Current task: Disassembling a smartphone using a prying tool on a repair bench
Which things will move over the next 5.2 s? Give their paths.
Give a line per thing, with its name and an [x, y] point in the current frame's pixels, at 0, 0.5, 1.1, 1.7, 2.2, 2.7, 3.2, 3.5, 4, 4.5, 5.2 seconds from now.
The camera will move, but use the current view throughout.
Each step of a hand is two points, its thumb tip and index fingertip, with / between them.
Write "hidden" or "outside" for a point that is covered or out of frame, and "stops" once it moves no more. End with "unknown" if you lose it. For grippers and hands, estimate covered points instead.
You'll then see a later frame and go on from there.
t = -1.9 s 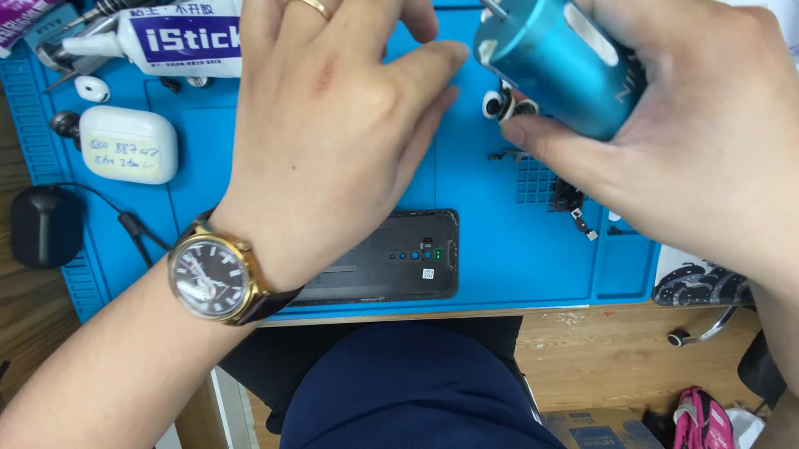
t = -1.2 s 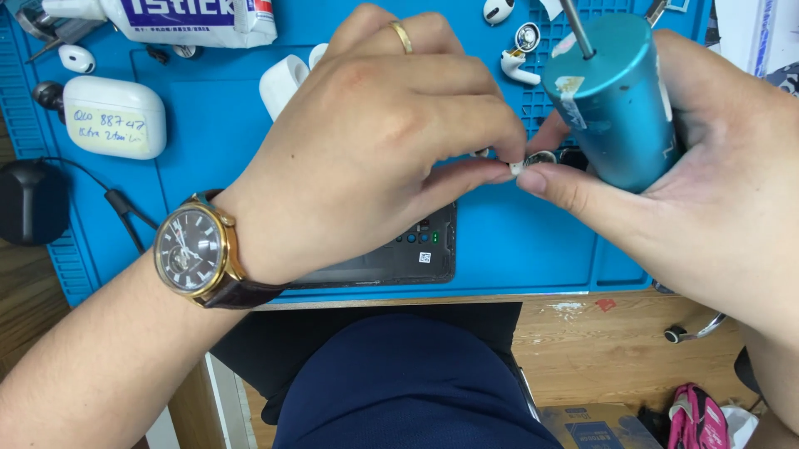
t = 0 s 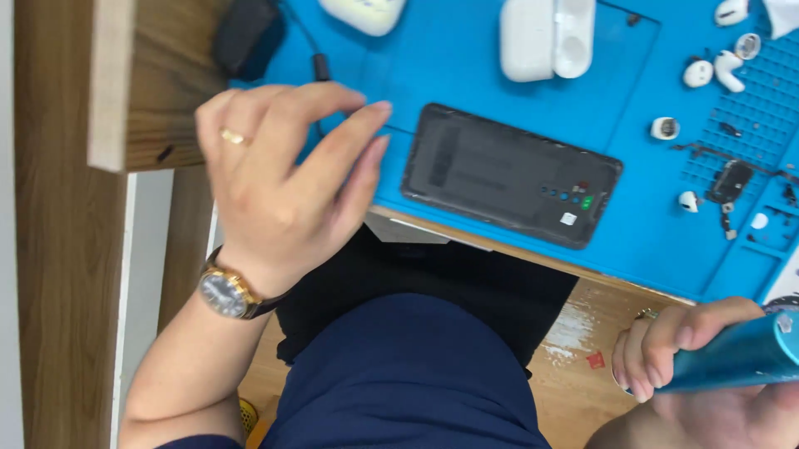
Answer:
teal rotary glue-removal tool: [730, 354] [620, 355] [602, 323] [630, 352] [597, 318] [521, 330] [578, 353] [591, 344] [566, 338] [502, 326] [508, 358]
white earbud case with yellow label: [365, 10] outside [456, 239] [381, 49] [359, 47] stops
white earbud head with short wire: [698, 74] [698, 74] [698, 74] [698, 74] [698, 74] [698, 74] [710, 79] [716, 81] [475, 68] hidden hidden
left hand: [374, 127]/[380, 113] outside [448, 253]/[498, 189] [390, 67]/[389, 19] [573, 290]/[591, 241] [530, 246]/[527, 289] [717, 98]/[721, 58] [698, 47]/[676, 72] [442, 39]/[459, 63] [460, 272]/[486, 239] [455, 315]/[482, 331]
right hand: [786, 371]/[684, 339] [631, 369]/[580, 333] [540, 339]/[551, 308] [620, 377]/[578, 332] [648, 337]/[560, 328] [563, 349]/[485, 319] [613, 379]/[533, 332] [623, 371]/[546, 328] [587, 356]/[528, 326] [527, 320]/[469, 309] [522, 393]/[476, 351]

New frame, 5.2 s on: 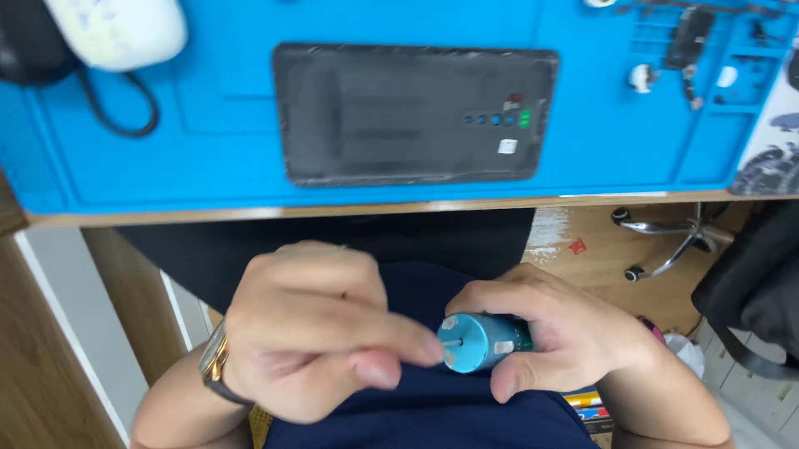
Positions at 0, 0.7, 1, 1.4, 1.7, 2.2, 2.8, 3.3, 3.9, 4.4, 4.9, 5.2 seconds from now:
teal rotary glue-removal tool: [481, 340] [700, 269] [725, 262] [714, 250] [709, 245] [587, 254] [501, 257] [488, 254] [485, 252] [481, 251] stops
black phone back cover: [415, 115] [415, 124] [443, 163] [269, 196] [434, 254] [227, 70] [93, 137] [150, 115] [167, 113] [162, 115] stops
left hand: [384, 363]/[434, 347] [389, 165]/[383, 80] [393, 185]/[373, 128] [213, 205]/[137, 150] [420, 254]/[464, 203] [57, 113]/[361, 0] [1, 238]/[175, 77] [9, 172]/[162, 26] [7, 149]/[172, 70] outside/[155, 53] outside/[165, 42] outside/[184, 72]
right hand: [502, 391]/[448, 335] [700, 293]/[636, 235] [756, 286]/[671, 228] [766, 271]/[672, 155] [767, 265]/[668, 146] [594, 280]/[555, 226] [488, 276]/[493, 236] [478, 273]/[483, 233] [473, 272]/[482, 229] [471, 270]/[480, 226] stops

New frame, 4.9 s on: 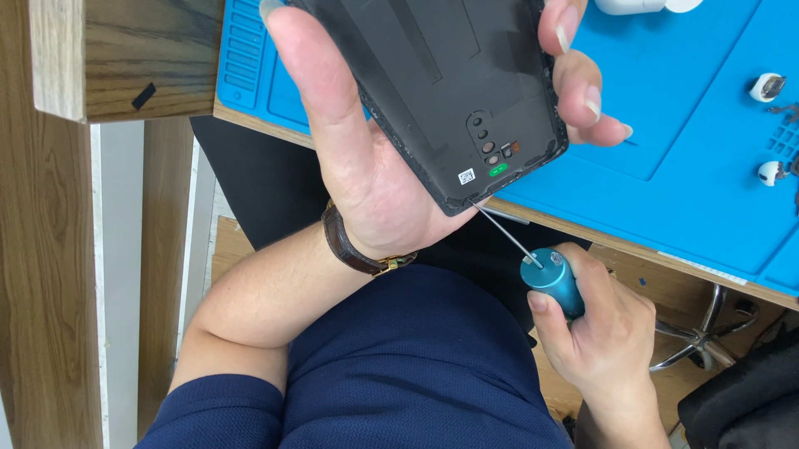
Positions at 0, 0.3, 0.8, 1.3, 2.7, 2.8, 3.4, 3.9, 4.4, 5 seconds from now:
left hand: [277, 42]/[549, 7] [272, 41]/[557, 34] [272, 40]/[553, 31] [275, 49]/[555, 34] [263, 40]/[545, 29] [265, 41]/[538, 20] [260, 44]/[552, 16] [261, 46]/[544, 3] [262, 43]/[545, 12] [253, 50]/outside

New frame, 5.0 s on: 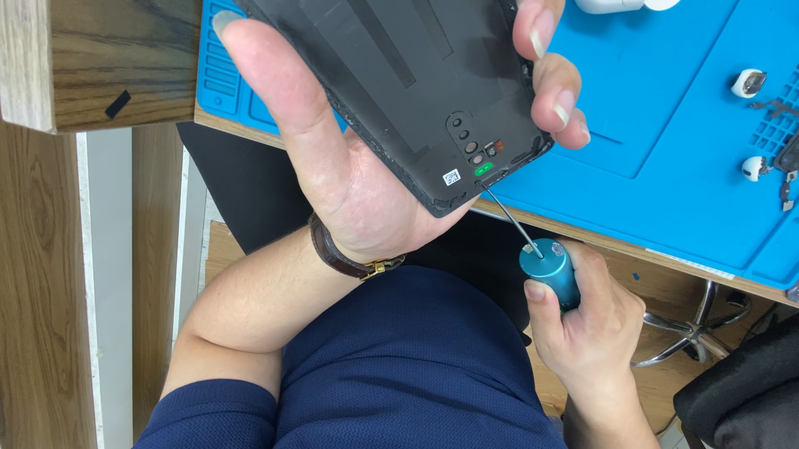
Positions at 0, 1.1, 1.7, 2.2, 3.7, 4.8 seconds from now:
black phone back cover: [399, 62] [397, 61] [395, 61] [391, 62] [396, 47] [378, 48]
left hand: [229, 59]/[512, 8] [222, 54]/[513, 21] [222, 53]/[505, 29] [222, 52]/[515, 26] [212, 53]/[509, 11] [208, 59]/[487, 20]

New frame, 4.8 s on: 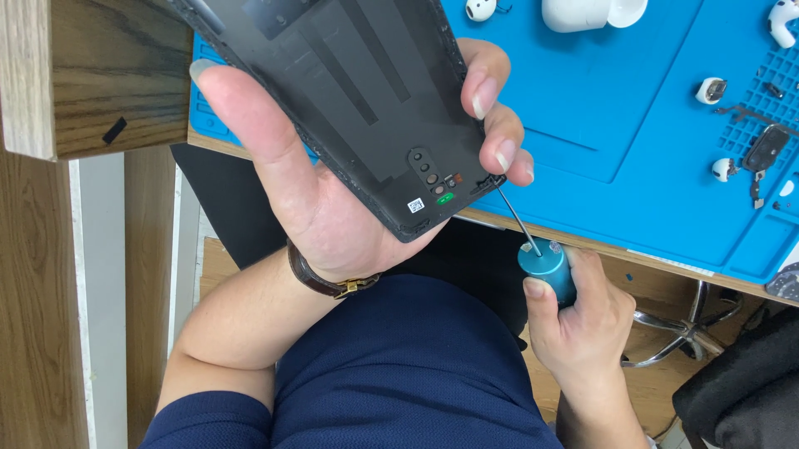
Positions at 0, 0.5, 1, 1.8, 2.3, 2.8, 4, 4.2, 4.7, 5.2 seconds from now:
teal rotary glue-removal tool: [547, 269] [545, 269] [543, 268] [546, 270] [541, 269] [541, 267] [540, 266] [540, 266] [538, 265] [638, 346]
black phone back cover: [356, 90] [361, 91] [364, 91] [372, 88] [371, 81] [379, 91] [381, 94] [384, 94] [401, 88] [508, 217]
left hand: [202, 102]/[450, 67] [214, 95]/[454, 60] [229, 96]/[460, 68] [225, 77]/[472, 64] [225, 103]/[468, 68] [235, 111]/[473, 81] [243, 94]/[471, 95] [247, 91]/[479, 97] [262, 75]/outside [483, 212]/[476, 107]
right hand: [537, 280]/[553, 256] [534, 280]/[553, 256] [533, 278]/[553, 250] [538, 282]/[553, 250] [531, 282]/[550, 242] [532, 275]/[549, 245] [530, 272]/[550, 239] [529, 274]/[549, 236] [530, 278]/[544, 241] [669, 399]/[583, 316]

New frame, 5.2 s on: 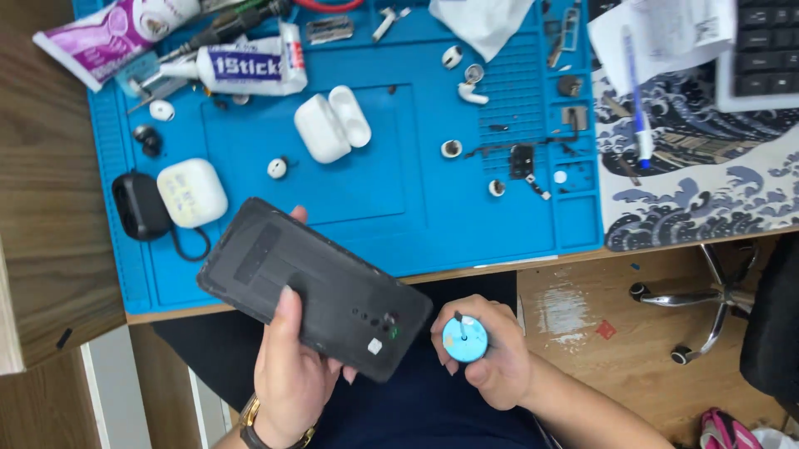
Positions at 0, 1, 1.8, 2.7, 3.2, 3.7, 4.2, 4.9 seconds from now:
teal rotary glue-removal tool: [464, 338] [432, 400] [470, 357] [471, 331] [491, 326] [456, 333] [448, 321] [459, 335]
black phone back cover: [315, 289] [367, 254] [367, 254] [367, 254] [367, 254] [365, 246] [376, 232] [355, 227]
left hand: [298, 293]/[291, 228] [384, 431]/[424, 431] [362, 347]/[365, 390] [403, 340]/[401, 337] [330, 292]/[291, 244] [326, 319]/[270, 237] [389, 289]/[343, 204] [340, 255]/[306, 187]
right hand: [475, 369]/[437, 332] [435, 431]/[417, 393] [482, 368]/[452, 331] [474, 340]/[432, 290] [494, 321]/[472, 230] [459, 350]/[451, 240] [449, 323]/[440, 226] [466, 318]/[450, 245]

